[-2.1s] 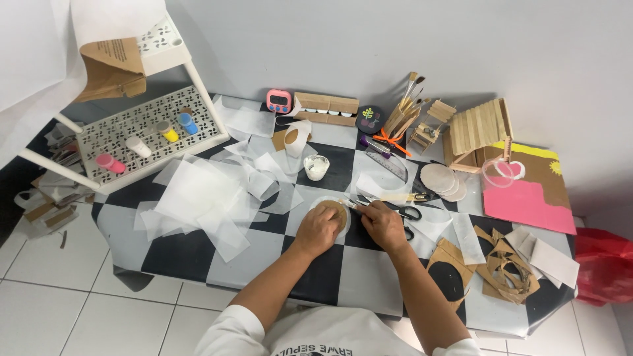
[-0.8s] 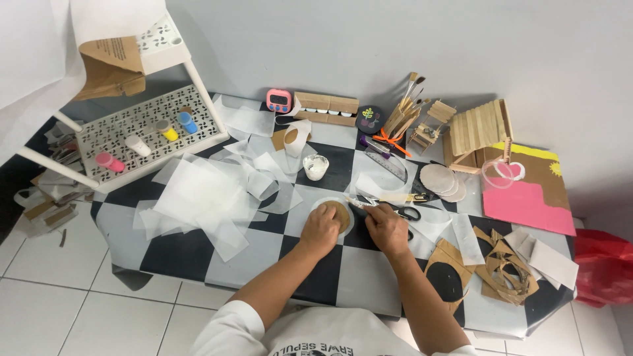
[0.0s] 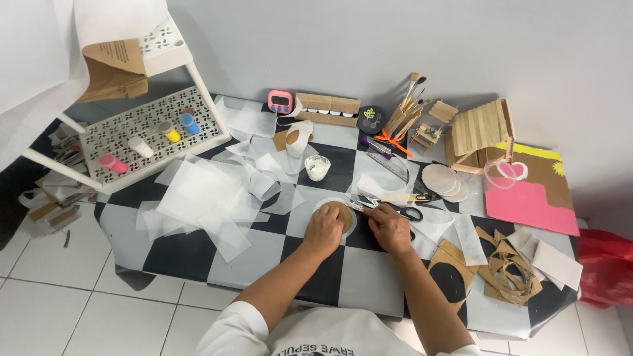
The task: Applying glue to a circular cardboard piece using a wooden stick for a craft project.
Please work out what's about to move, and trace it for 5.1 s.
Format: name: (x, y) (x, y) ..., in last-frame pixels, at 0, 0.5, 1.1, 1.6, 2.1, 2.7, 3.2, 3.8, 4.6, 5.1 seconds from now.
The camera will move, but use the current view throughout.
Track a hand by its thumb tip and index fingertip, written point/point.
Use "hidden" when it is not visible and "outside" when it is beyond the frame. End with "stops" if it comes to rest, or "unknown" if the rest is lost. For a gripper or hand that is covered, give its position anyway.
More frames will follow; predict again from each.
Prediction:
wooden glue stick: (361, 208) (353, 205) (354, 205) (357, 203) (349, 201) (352, 201) (355, 200) (360, 202) (357, 201) (355, 201)
left hand: (339, 221)/(340, 216) (336, 225)/(338, 221) (336, 220)/(330, 225) (342, 219)/(337, 218) stops
right hand: (370, 218)/(366, 212) (363, 213)/(356, 207) (362, 214)/(357, 208) (369, 212)/(362, 205) (359, 206)/(352, 201) (364, 207)/(358, 203) (366, 206)/(360, 203) (372, 208)/(365, 203) (367, 207)/(361, 202) (365, 207)/(359, 202)

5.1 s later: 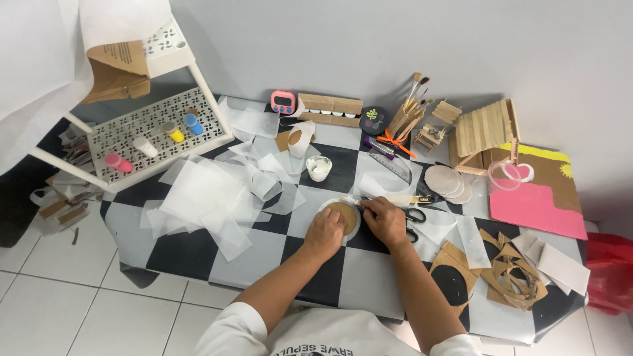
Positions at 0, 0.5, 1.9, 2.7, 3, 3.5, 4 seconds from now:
wooden glue stick: (357, 202) (356, 203) (339, 178) (372, 202) (365, 206) stops
small cup of white glue: (318, 168) (318, 168) (329, 176) (326, 168) stops
left hand: (342, 222)/(339, 220) (339, 223)/(339, 222) (325, 183)/(324, 168) (332, 214)/(336, 210) (345, 227)/(348, 223) stops
right hand: (367, 208)/(361, 203) (367, 209)/(360, 204) (347, 181)/(342, 181) (382, 208)/(378, 203) (374, 213)/(367, 206) stops

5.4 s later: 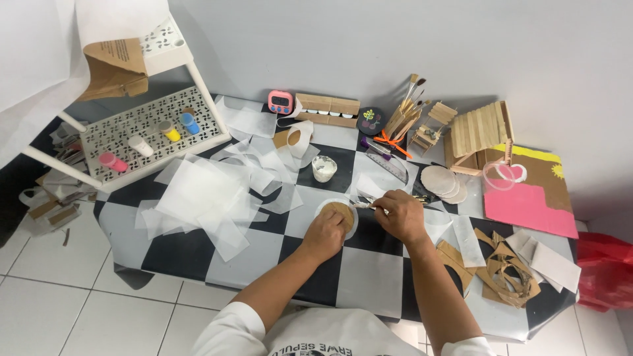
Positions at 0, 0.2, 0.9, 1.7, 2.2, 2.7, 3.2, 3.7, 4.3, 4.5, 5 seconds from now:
wooden glue stick: (368, 206) (365, 203) (364, 204) (365, 204) (363, 205) (357, 205) (346, 204) (342, 206) (365, 207) (364, 212) (363, 212)
right hand: (376, 206)/(375, 206) (374, 207)/(373, 207) (374, 209)/(373, 208) (373, 209)/(372, 208) (374, 210)/(370, 208) (369, 211)/(364, 206) (357, 207)/(354, 207) (354, 209)/(352, 209) (376, 213)/(370, 208) (374, 219)/(368, 214) (372, 220)/(367, 215)

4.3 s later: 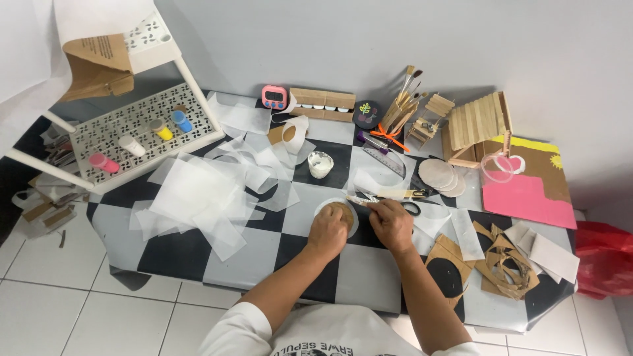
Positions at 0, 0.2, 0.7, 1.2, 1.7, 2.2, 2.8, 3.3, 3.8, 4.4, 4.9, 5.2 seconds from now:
cardboard circle with white paper backing: (336, 218) (336, 218) (336, 219) (337, 219) (337, 219) (338, 220) (340, 221) (340, 221) (340, 221) (340, 221) (332, 219) (323, 211)
wooden glue stick: (363, 203) (361, 209) (361, 209) (360, 207) (361, 209) (366, 212) (361, 208) (360, 210) (361, 210) (365, 212) (376, 192) (362, 176)
left hand: (339, 224)/(340, 226) (341, 225)/(339, 229) (341, 224)/(340, 224) (344, 227)/(341, 224) (342, 226)/(339, 222) (344, 231)/(338, 224) (341, 226)/(339, 218) (341, 224)/(338, 217) (342, 224)/(341, 227) (347, 227)/(342, 221) (341, 222)/(336, 220) (331, 214)/(328, 214)
right hand: (374, 209)/(368, 205) (372, 215)/(366, 210) (370, 216)/(364, 211) (369, 213)/(365, 210) (371, 216)/(367, 213) (378, 218)/(372, 216) (373, 217)/(366, 211) (371, 219)/(365, 214) (372, 218)/(366, 213) (378, 220)/(372, 216) (386, 198)/(387, 191) (374, 185)/(373, 178)

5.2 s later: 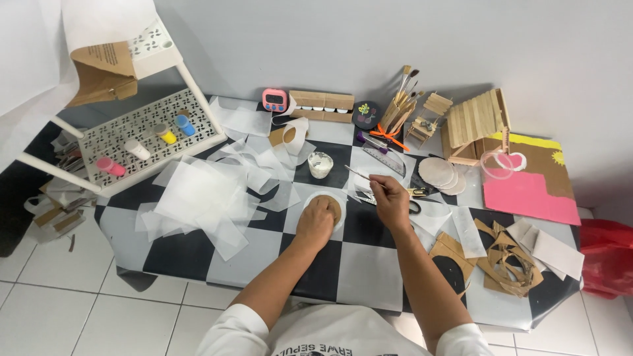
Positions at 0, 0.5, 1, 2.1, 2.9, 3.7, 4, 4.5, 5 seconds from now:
wooden glue stick: (361, 175) (322, 157) (346, 169) (355, 204) (347, 199) (354, 198) (345, 195) (355, 207) (357, 187)
right hand: (374, 183)/(372, 176) (326, 159)/(325, 159) (361, 172)/(356, 169) (365, 211)/(360, 206) (355, 205)/(349, 200) (359, 203)/(357, 198) (352, 201)/(349, 195) (362, 214)/(360, 210) (369, 196)/(364, 191)

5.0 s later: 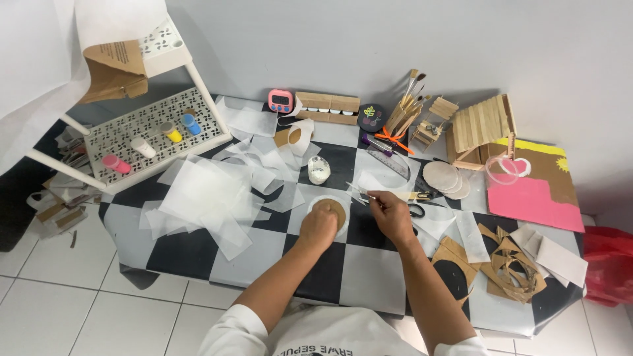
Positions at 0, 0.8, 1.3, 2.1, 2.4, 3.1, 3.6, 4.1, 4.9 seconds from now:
wooden glue stick: (361, 191) (323, 171) (356, 180) (357, 207) (356, 207) (355, 204) (362, 208) (355, 207) (353, 204)
left hand: (328, 220)/(330, 220) (323, 186)/(311, 165) (313, 193)/(303, 172) (334, 222)/(336, 222) (331, 222)/(335, 224) (332, 220)/(330, 227) (333, 220)/(332, 225) (334, 224)/(337, 221) (334, 224)/(337, 218)
right hand: (373, 199)/(368, 194) (327, 172)/(325, 170) (372, 186)/(368, 181) (371, 216)/(364, 209) (368, 215)/(361, 208) (368, 211)/(358, 203) (376, 215)/(368, 209) (367, 215)/(359, 208) (366, 212)/(357, 204)

